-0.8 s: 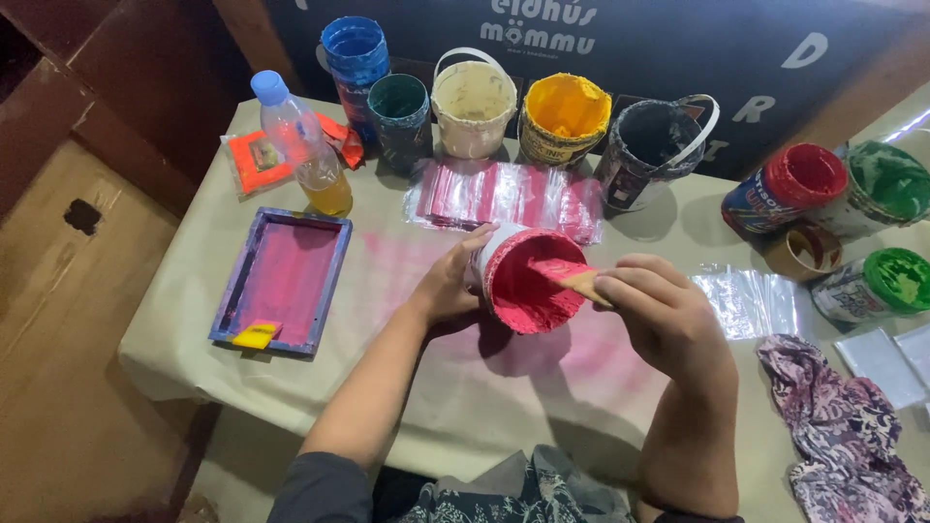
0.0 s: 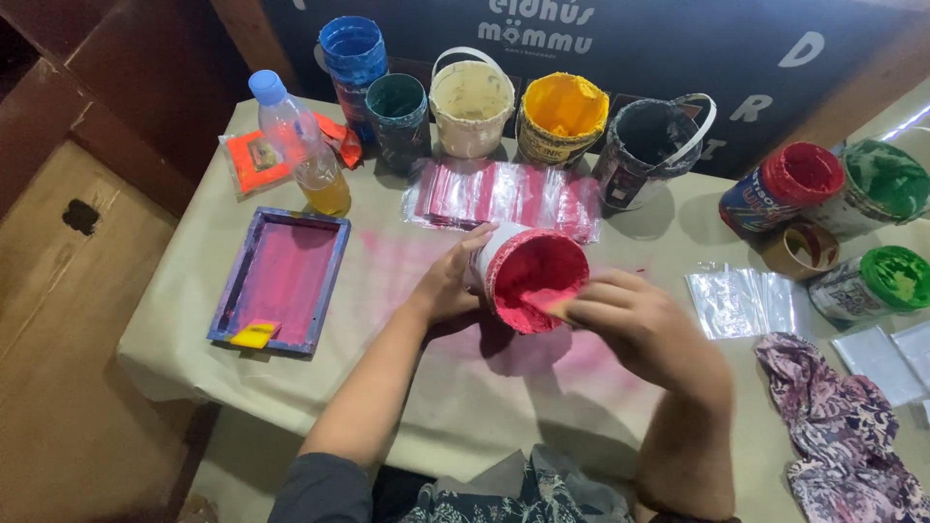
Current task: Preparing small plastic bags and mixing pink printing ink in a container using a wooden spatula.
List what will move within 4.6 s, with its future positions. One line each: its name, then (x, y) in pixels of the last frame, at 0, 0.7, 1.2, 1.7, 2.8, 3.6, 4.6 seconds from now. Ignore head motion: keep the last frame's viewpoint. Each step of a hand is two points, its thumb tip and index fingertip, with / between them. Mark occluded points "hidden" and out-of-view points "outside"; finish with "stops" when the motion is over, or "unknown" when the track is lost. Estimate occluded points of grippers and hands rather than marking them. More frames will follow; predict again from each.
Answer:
wooden spatula: (557, 305) (575, 270) (588, 312) (566, 279) (548, 269) (581, 304) (598, 271)
right hand: (576, 312)/(567, 318) (596, 288)/(594, 282) (623, 347)/(612, 333) (599, 292)/(593, 279) (565, 266)/(561, 268) (617, 325)/(618, 303) (623, 277)/(622, 273)

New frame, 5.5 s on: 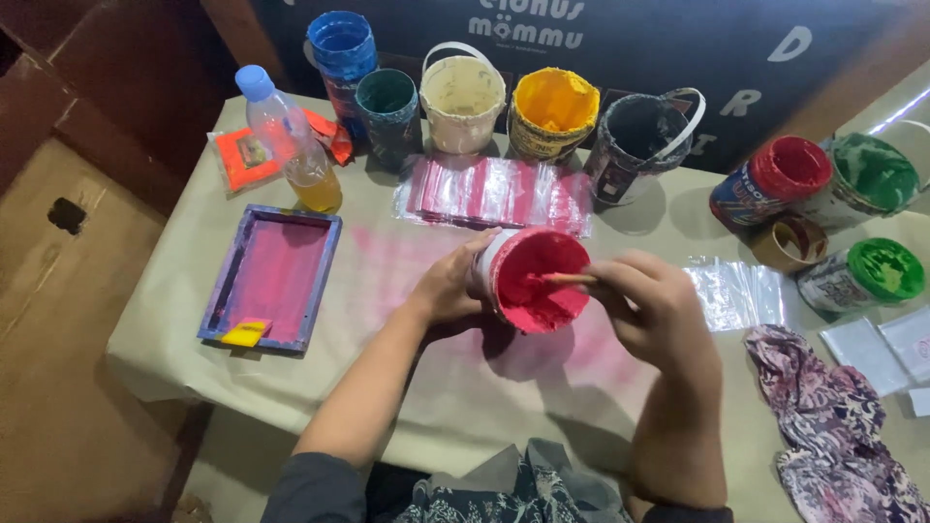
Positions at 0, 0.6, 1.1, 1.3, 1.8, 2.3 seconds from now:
white tub of pink ink: (532, 278) (573, 277) (658, 231) (673, 218) (685, 214) (685, 214)
wooden spatula: (564, 279) (623, 262) (723, 233) (747, 218) stops
left hand: (498, 311)/(496, 240) (519, 314)/(528, 254) (620, 277)/(609, 217) (645, 269)/(622, 216) (689, 313)/(700, 296) (697, 305)/(696, 296)
right hand: (580, 278)/(577, 276) (664, 238)/(656, 226) (777, 216)/(788, 202) (800, 210)/(818, 188) (753, 292)/(745, 284) (700, 292)/(705, 288)

